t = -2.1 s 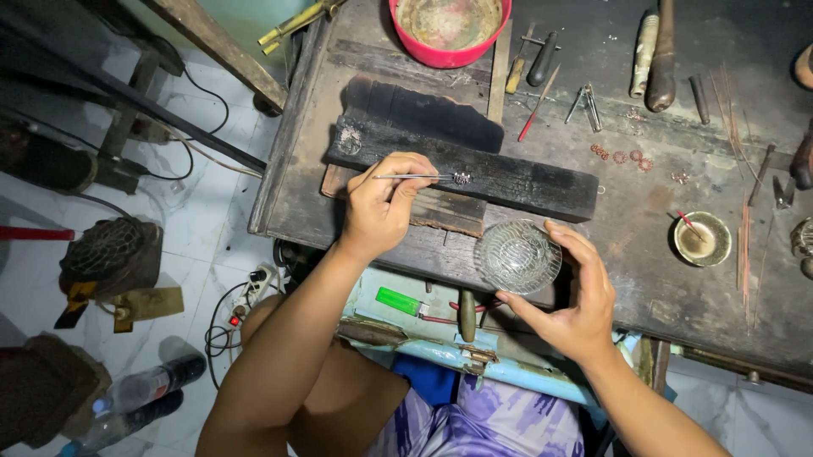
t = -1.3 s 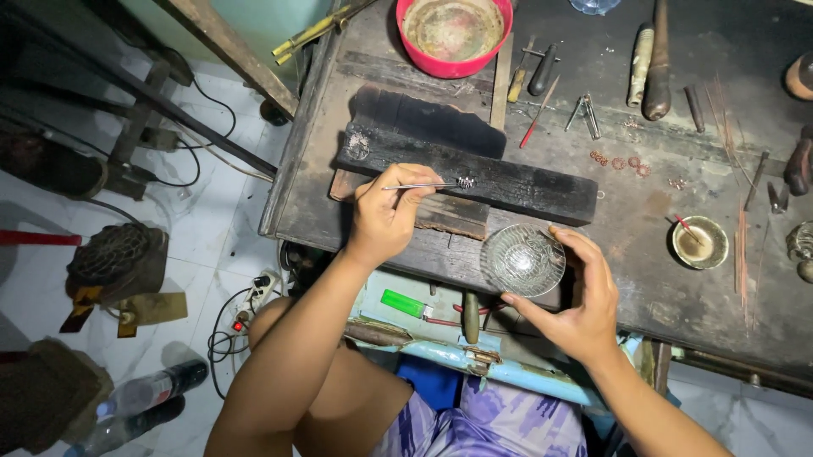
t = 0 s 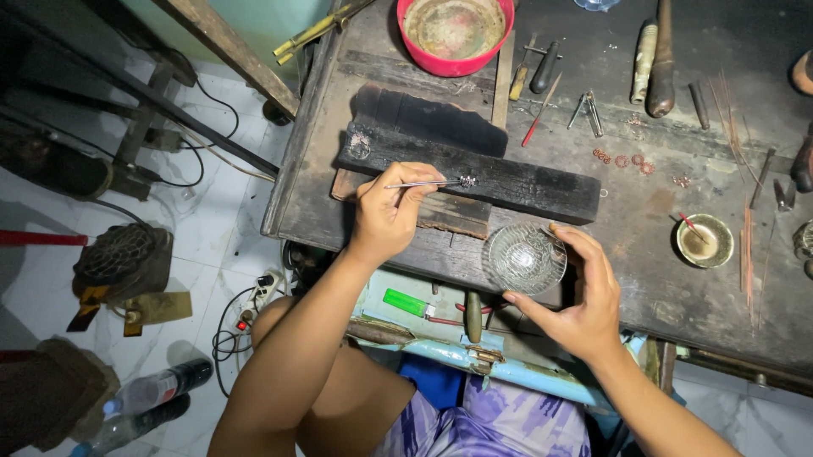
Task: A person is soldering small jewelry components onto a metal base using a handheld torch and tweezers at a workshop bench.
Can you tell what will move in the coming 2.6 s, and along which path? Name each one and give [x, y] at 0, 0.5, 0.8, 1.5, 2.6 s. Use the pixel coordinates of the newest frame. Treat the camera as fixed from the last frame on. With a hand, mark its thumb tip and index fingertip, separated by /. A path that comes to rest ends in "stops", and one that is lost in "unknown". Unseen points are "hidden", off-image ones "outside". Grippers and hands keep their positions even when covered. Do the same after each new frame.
metal tweezers: [422, 184] [422, 184] [422, 184] [482, 270] [473, 287]
round ribbed glass dish: [523, 259] [524, 260] [525, 260] [569, 279] [613, 299]
left hand: [432, 180]/[431, 189] [432, 180]/[432, 190] [433, 181]/[433, 190] [482, 277]/[485, 272] [247, 169]/[251, 161]
right hand: [507, 289]/[557, 234] [507, 289]/[557, 234] [508, 290]/[558, 235] [554, 308]/[611, 252] [448, 424]/[453, 391]

